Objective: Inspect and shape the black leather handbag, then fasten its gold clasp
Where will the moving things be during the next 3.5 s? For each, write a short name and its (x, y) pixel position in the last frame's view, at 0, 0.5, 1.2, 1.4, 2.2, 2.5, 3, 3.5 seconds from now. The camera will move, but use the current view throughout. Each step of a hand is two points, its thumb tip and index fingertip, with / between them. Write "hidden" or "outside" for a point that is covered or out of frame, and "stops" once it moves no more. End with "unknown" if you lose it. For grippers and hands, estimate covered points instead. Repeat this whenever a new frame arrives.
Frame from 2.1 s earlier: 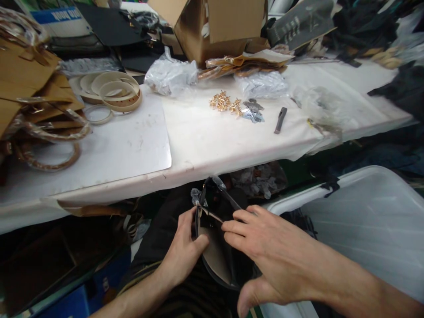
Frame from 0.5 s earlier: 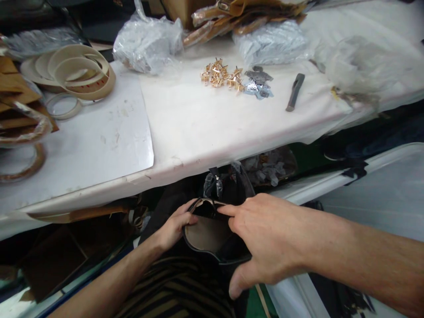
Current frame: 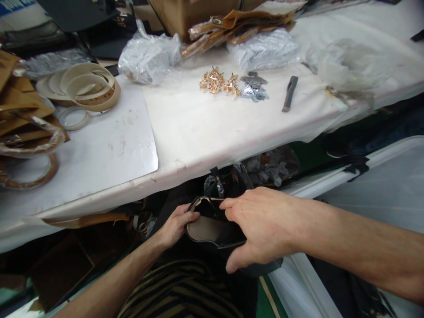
black leather handbag with gold clasp: (222, 225) (216, 226) (281, 265) (298, 281) (283, 271) (298, 285) (303, 294) (274, 251)
left hand: (202, 214)/(202, 217) (198, 217)/(198, 218) (269, 266)/(289, 244) (275, 287)/(309, 272) outside/(378, 313) (248, 291)/(262, 278) (252, 234)/(254, 233) (233, 211)/(233, 201)
right hand: (226, 270)/(236, 225) (219, 270)/(227, 226) outside/(303, 278) outside/(322, 275) (363, 317)/(336, 280) (350, 309)/(320, 267) outside/(354, 284) (322, 256)/(330, 232)

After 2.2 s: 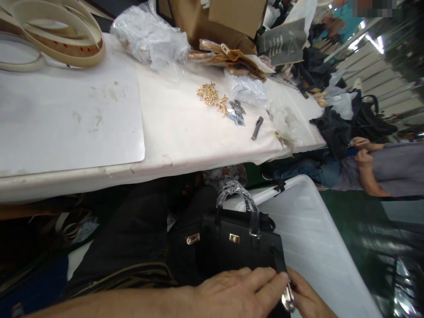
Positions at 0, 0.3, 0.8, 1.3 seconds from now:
black leather handbag with gold clasp: (237, 261) (247, 269) (253, 273) (238, 243)
left hand: outside/(290, 275) (212, 281)/(223, 268) (224, 230)/(222, 231) (212, 211)/(209, 202)
right hand: (279, 283)/(265, 263) (274, 278)/(260, 254) (299, 291)/(279, 261) (268, 244)/(270, 229)

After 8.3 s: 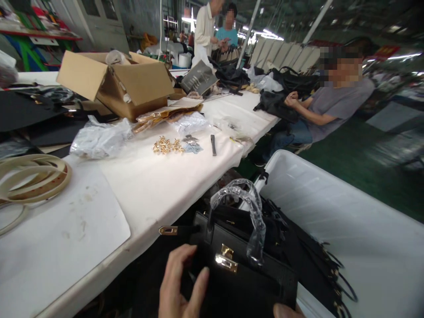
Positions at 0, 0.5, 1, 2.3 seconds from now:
black leather handbag with gold clasp: (232, 284) (253, 269) (241, 271) (221, 244)
left hand: (204, 269)/(193, 246) (224, 261)/(219, 237) (226, 283)/(203, 238) unknown

